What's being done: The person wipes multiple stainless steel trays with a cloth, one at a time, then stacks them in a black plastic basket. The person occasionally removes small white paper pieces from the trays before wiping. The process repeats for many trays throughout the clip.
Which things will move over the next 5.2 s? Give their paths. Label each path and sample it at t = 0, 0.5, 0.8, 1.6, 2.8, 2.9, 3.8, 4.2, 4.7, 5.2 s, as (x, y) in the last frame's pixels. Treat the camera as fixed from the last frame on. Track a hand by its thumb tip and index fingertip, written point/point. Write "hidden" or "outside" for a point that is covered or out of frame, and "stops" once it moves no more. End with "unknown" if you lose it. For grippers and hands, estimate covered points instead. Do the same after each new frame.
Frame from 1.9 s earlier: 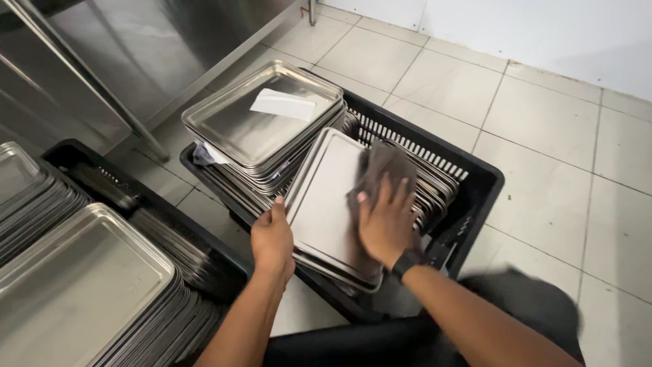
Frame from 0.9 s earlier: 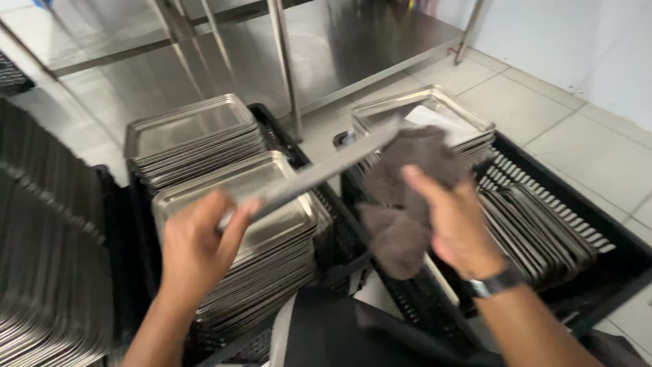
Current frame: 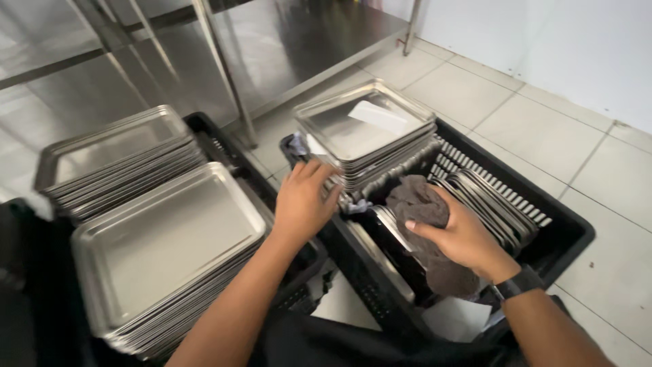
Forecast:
gray-brown cloth: (426, 224) (450, 218) (458, 241) (496, 233) (559, 210) (544, 182) (456, 223) (426, 265) (634, 185) (460, 207)
stainless steel tray: (364, 120) (371, 111) (408, 162) (407, 196) (424, 220) (429, 232) (422, 240) (438, 243) (452, 206) (409, 235)
white paper slip: (377, 115) (387, 108) (427, 156) (430, 175) hidden hidden hidden hidden hidden hidden
left hand: (338, 188)/(337, 176) (367, 147)/(362, 145) (426, 231)/(423, 224) (447, 155)/(442, 149) (375, 200)/(374, 199) (376, 207)/(373, 206) (373, 232)/(371, 218) (376, 232)/(373, 220) (441, 249)/(463, 229) (376, 216)/(364, 212)
right hand: (408, 226)/(415, 190) (433, 193)/(445, 170) (456, 184)/(447, 187) (471, 213)/(481, 185) (530, 187)/(553, 184) (513, 191)/(529, 171) (451, 224)/(470, 208) (422, 266)/(425, 271) outside/(635, 180) (470, 191)/(477, 174)

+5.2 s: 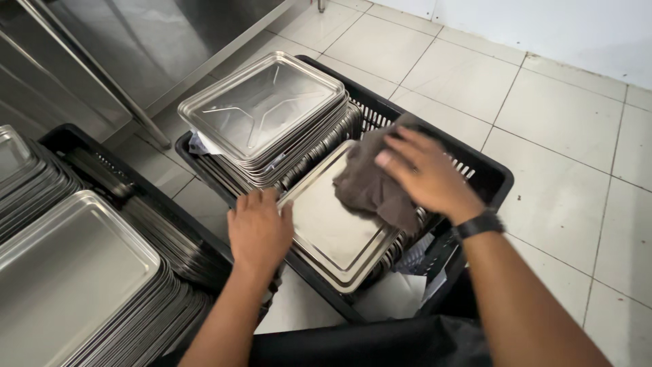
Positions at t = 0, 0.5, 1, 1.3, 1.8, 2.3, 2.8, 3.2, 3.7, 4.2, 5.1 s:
gray-brown cloth: (377, 178) (367, 176) (362, 157) (296, 176) (373, 174) (330, 169) (317, 177) (361, 150) (380, 157) (287, 197) (190, 248)
stainless steel tray: (336, 216) (333, 220) (329, 203) (352, 193) (347, 220) (350, 178) (338, 177) (329, 185) (332, 189) (351, 185) (39, 298)
left hand: (292, 206)/(280, 204) (288, 199)/(273, 203) (257, 171)/(264, 183) (268, 186)/(285, 188) (299, 184)/(298, 204) (292, 175)/(283, 191) (282, 175)/(276, 172) (293, 172)/(280, 169) (293, 171)/(283, 178) (280, 179)/(284, 183) outside
right hand: (382, 161)/(390, 140) (352, 220)/(364, 163) (355, 181)/(369, 145) (285, 231)/(290, 178) (369, 200)/(390, 169) (330, 214)/(340, 171) (309, 222)/(328, 173) (347, 175)/(375, 141) (365, 173)/(400, 152) (290, 200)/(288, 192) (174, 219)/(173, 212)

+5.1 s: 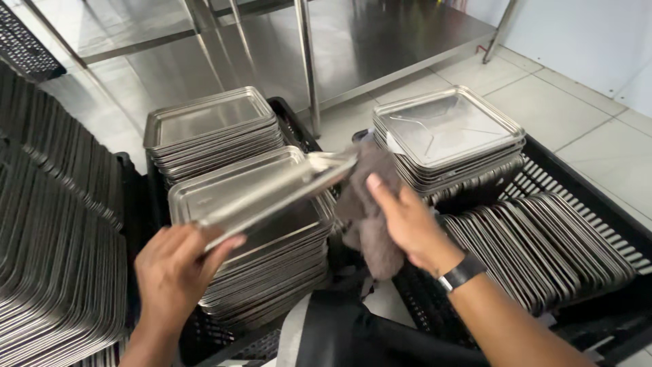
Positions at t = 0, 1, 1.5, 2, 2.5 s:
gray-brown cloth: (371, 209) (495, 223) (489, 217) (647, 180) (569, 207)
stainless steel tray: (280, 199) (255, 199) stops
stainless steel tray with streaks: (448, 126) (448, 126) (456, 113) (552, 123) (493, 224)
left hand: (241, 241)/(220, 233) (442, 163)/(438, 150) (451, 152)/(445, 152) (497, 84)/(478, 99) (432, 180)/(434, 197)
right hand: (376, 182)/(363, 177) (486, 210)/(487, 213) (481, 204)/(494, 212) outside (586, 202)/(569, 193)

